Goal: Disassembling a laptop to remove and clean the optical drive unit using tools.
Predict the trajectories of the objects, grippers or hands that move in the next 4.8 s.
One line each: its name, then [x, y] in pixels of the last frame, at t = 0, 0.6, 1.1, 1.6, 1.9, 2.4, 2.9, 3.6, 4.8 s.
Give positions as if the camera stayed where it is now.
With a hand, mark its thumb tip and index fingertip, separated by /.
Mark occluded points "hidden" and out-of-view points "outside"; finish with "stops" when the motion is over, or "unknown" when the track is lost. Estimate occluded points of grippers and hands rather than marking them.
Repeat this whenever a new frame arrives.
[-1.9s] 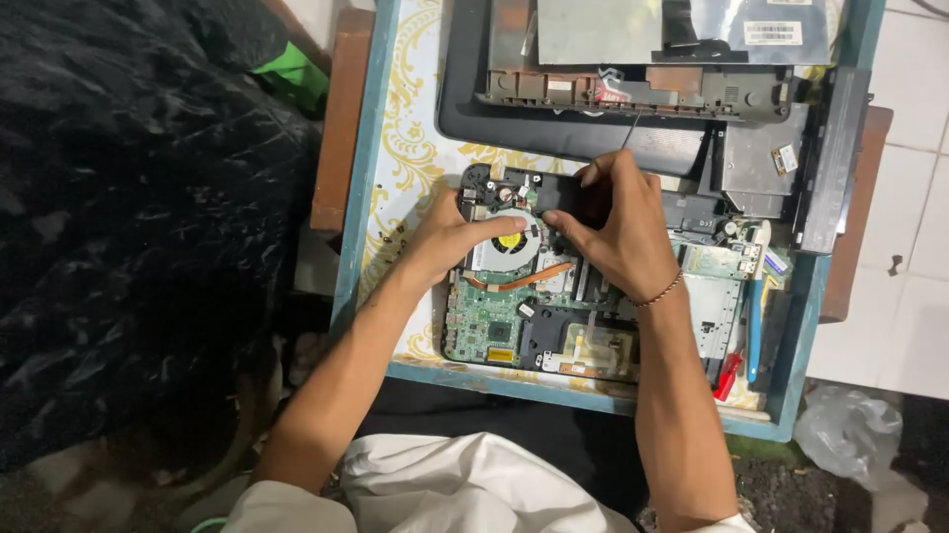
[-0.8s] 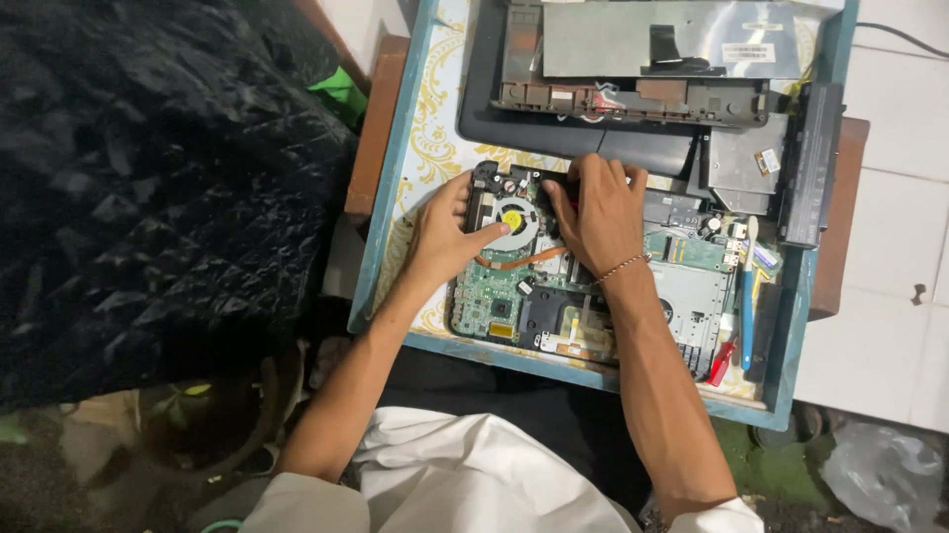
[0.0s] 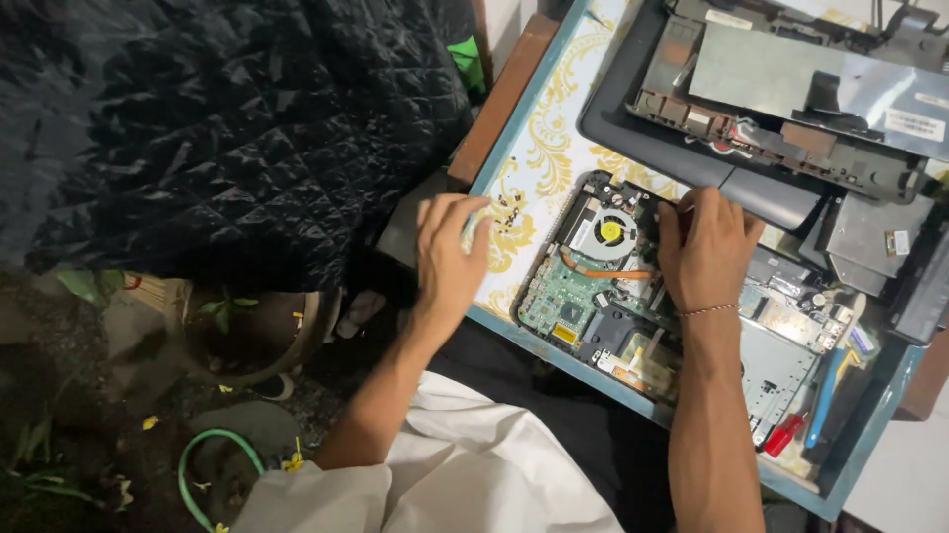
red-handled screwdriver: [687, 204] [704, 214] [712, 216] [734, 211] [732, 213] [752, 202] [744, 204] [652, 379] [638, 362]
left hand: [491, 219]/[492, 201] [508, 226]/[503, 230] [508, 229]/[499, 230] [508, 251]/[503, 250] [501, 243]/[499, 241] [495, 231]/[489, 229] [500, 240]/[498, 235] [542, 284]/[545, 284] [603, 313]/[601, 327]
right hand: [657, 207]/[684, 207] [675, 199]/[692, 201] [688, 195]/[700, 194] [722, 207]/[714, 188] [719, 209]/[710, 191] [742, 206]/[767, 163] [732, 205]/[756, 165] [634, 352]/[626, 345] [626, 355]/[626, 344]

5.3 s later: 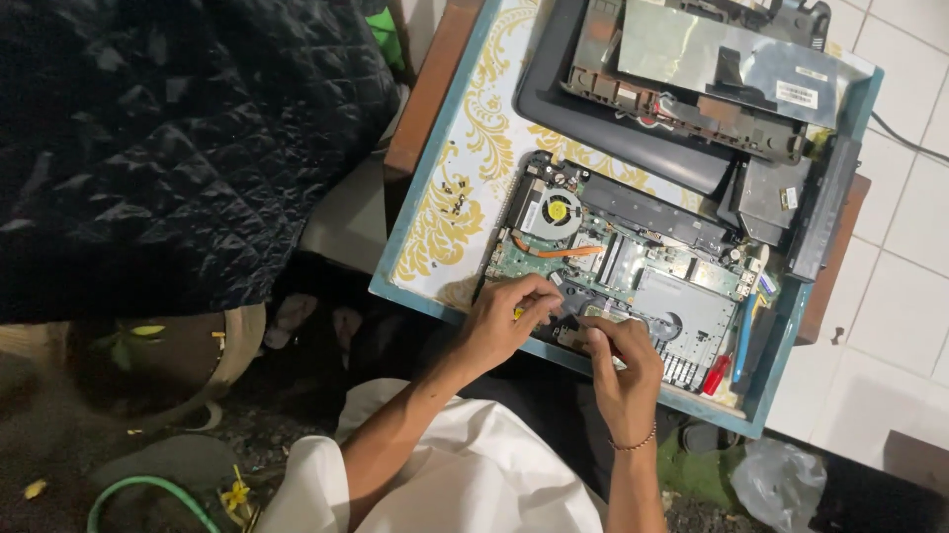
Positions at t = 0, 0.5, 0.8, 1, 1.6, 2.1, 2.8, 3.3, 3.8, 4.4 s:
red-handled screwdriver: [593, 332] [617, 343] [642, 325] [654, 273] [645, 232] [620, 196] [614, 195] stops
left hand: [557, 306]/[555, 303] [562, 303]/[563, 289] [541, 270]/[538, 248] [527, 249]/[525, 225] [538, 253]/[532, 222] stops
right hand: [589, 332]/[584, 324] [599, 336]/[609, 329] [624, 313]/[631, 309] [632, 261]/[639, 256] [629, 226]/[632, 219] [610, 190]/[623, 189] [602, 188]/[610, 166] [609, 199]/[612, 177] [619, 197]/[614, 176] [618, 195]/[608, 176]

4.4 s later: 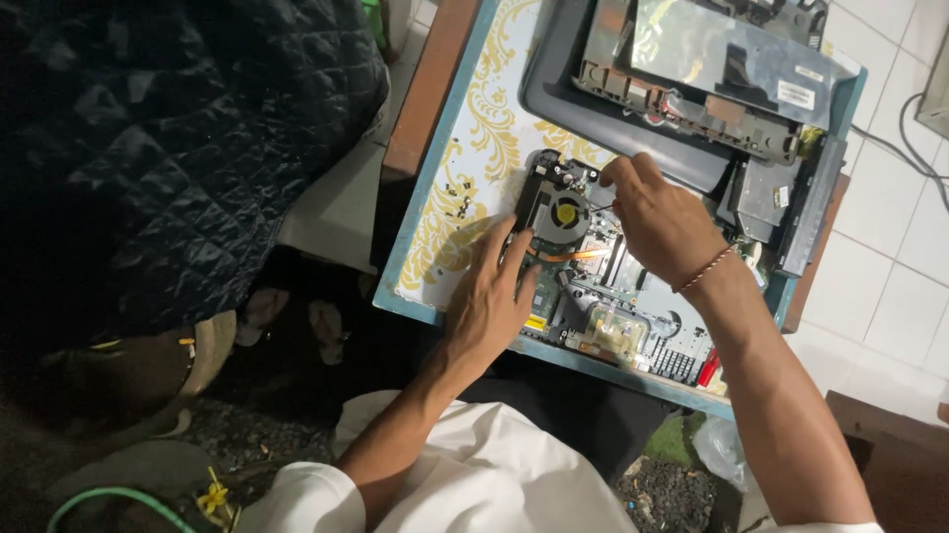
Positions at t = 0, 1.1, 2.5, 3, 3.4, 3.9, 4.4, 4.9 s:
open laptop base with motherboard: [623, 266] [623, 266] [623, 266] [623, 266] [623, 266] [620, 277] [617, 276] [604, 279]
red-handled screwdriver: [614, 204] [611, 207] [750, 352] [724, 380] stops
left hand: [534, 265]/[529, 234] [532, 265]/[530, 233] [508, 265]/[499, 259] [502, 267]/[498, 260] [503, 269]/[489, 241] [507, 272]/[498, 247] [506, 276]/[489, 234] [509, 271]/[474, 238]
right hand: [621, 202]/[612, 182] [604, 212]/[607, 182] [734, 368]/[733, 330] [719, 373]/[730, 351] [716, 371]/[737, 352] [712, 358]/[740, 349] [711, 358]/[739, 347] [701, 352]/[748, 352]

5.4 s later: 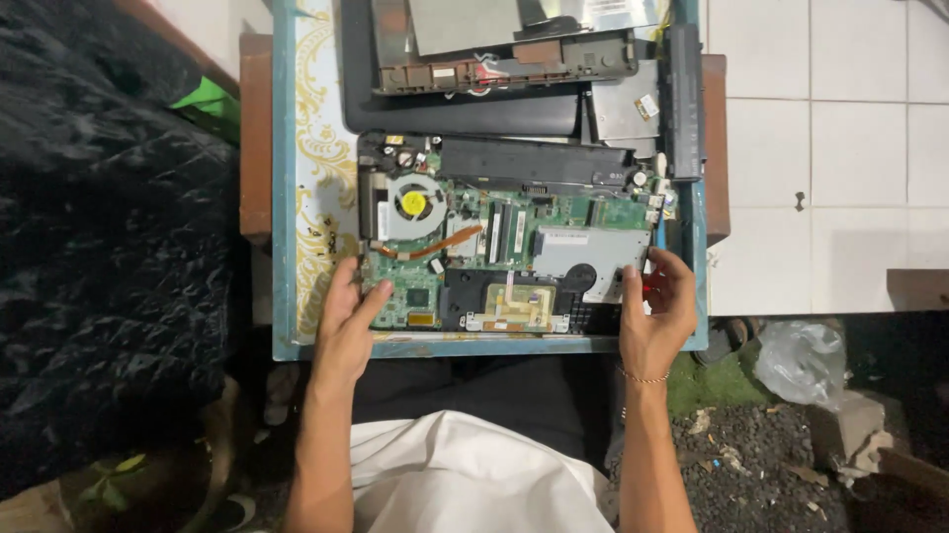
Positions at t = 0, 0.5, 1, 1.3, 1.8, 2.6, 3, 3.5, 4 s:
open laptop base with motherboard: [507, 237] [515, 240] [511, 246] [506, 254] [505, 250] [499, 261] stops
red-handled screwdriver: [652, 281] [675, 259] [665, 260] [643, 258] [632, 251] [625, 256] [633, 257] [637, 260] [649, 271]
left hand: [396, 279]/[367, 250] [397, 290]/[370, 259] [409, 288]/[382, 274] [405, 284]/[369, 266] [407, 285]/[365, 261] [420, 279]/[380, 255] [425, 280]/[385, 251] [424, 287]/[384, 261] [430, 286]/[397, 256]
right hand: [634, 270]/[657, 254] [646, 232]/[680, 232] [631, 235]/[671, 245] [613, 235]/[649, 237] [606, 239]/[628, 232] [605, 244]/[620, 236] [609, 249]/[630, 232] [611, 253]/[628, 236] [642, 251]/[634, 235]

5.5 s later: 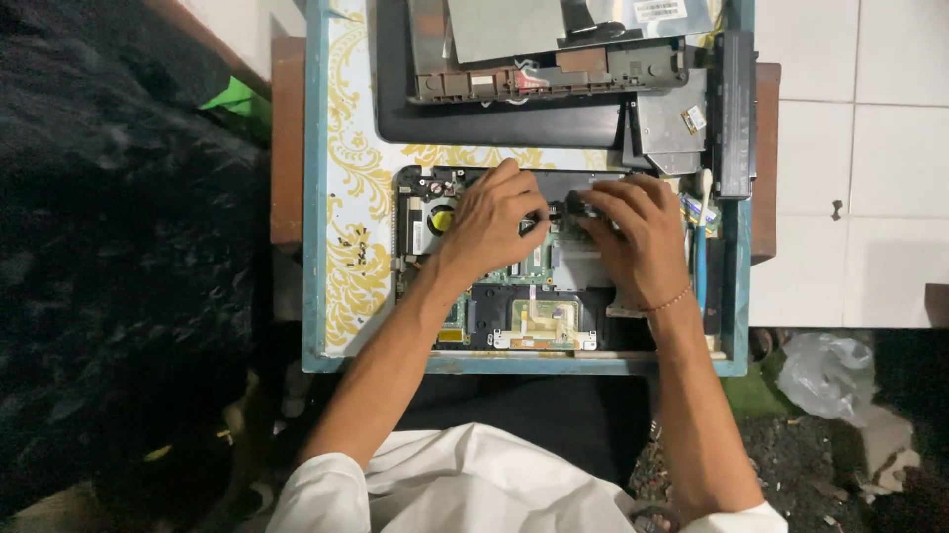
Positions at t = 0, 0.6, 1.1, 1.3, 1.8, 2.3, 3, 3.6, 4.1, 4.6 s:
left hand: [544, 214]/[536, 219] [519, 189]/[520, 188] [541, 208]/[536, 200] [553, 215]/[539, 197] [555, 216]/[536, 195] [557, 215]/[534, 194] [560, 214]/[555, 216] [563, 209]/[567, 210] [560, 211]/[571, 210] [560, 211]/[590, 213]
right hand: [580, 217]/[580, 196] [564, 216]/[578, 213] [558, 223]/[569, 217] [561, 224]/[569, 217] [573, 208]/[574, 202] [571, 209]/[579, 201] [645, 174]/[640, 175] [611, 212]/[611, 204] [612, 208]/[616, 205] [617, 214]/[610, 206]

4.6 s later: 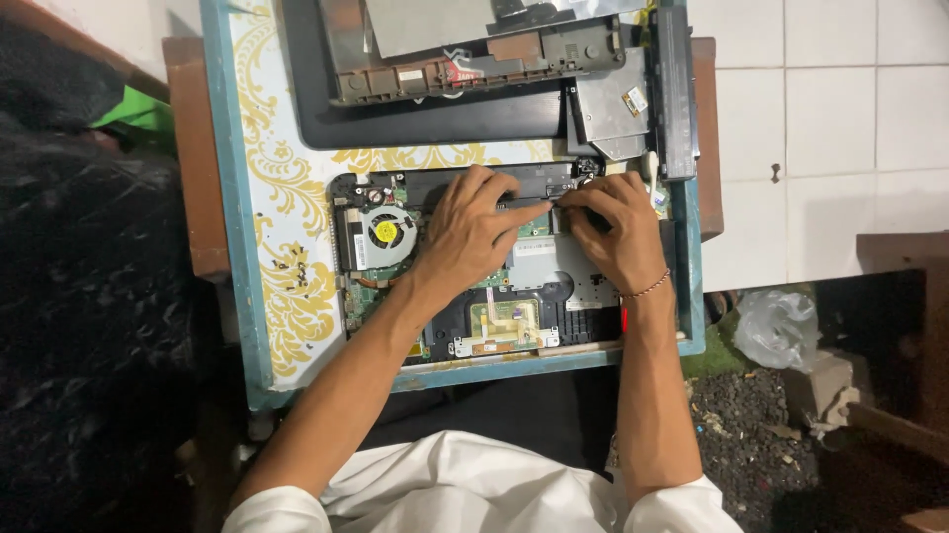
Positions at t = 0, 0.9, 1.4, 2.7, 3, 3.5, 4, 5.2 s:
blue and white toothbrush: [654, 172] [654, 172] [654, 172] [654, 172] [638, 185] [656, 198] [721, 214] [702, 219]
left hand: [512, 213]/[543, 213] [524, 223]/[543, 215] [521, 239]/[537, 220] [348, 315]/[318, 289] [339, 308]/[321, 286] [328, 317]/[314, 302] [340, 315]/[328, 288] [419, 254]/[406, 210]
right hand: [570, 210]/[562, 202] [617, 213]/[595, 204] [595, 222]/[592, 196] [656, 254]/[669, 250] [634, 246]/[654, 237] [664, 265]/[671, 258] [696, 283]/[717, 259] [676, 275]/[693, 260]

